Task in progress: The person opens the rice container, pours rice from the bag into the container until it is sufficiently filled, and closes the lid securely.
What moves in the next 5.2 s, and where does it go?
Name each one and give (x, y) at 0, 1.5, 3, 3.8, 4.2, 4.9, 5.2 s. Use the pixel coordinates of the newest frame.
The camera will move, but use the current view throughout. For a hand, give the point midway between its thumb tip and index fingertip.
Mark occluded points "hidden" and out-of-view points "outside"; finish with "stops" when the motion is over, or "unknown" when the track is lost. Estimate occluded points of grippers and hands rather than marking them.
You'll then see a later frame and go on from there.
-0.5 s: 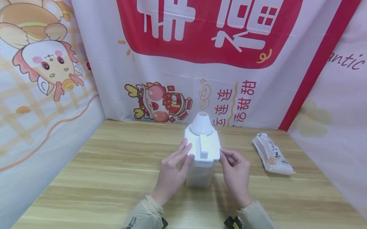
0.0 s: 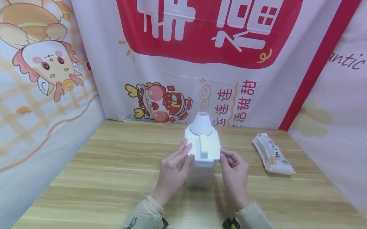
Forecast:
left hand: (190, 150) (190, 149) (190, 148) (189, 141) stops
right hand: (217, 151) (216, 149) (215, 147) (216, 151) (210, 153) (208, 152) (207, 152)

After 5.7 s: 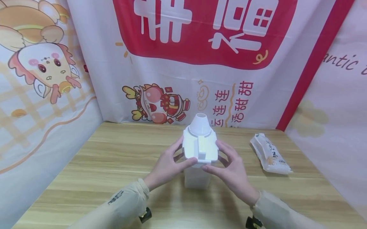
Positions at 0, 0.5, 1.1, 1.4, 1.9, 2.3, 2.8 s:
white plastic rice container with lid: (199, 151) (199, 152) (198, 149) (198, 147) (197, 145) (197, 144) (198, 140)
right hand: (206, 152) (206, 151) (206, 148) (205, 146) (204, 144) (204, 142) (204, 138)

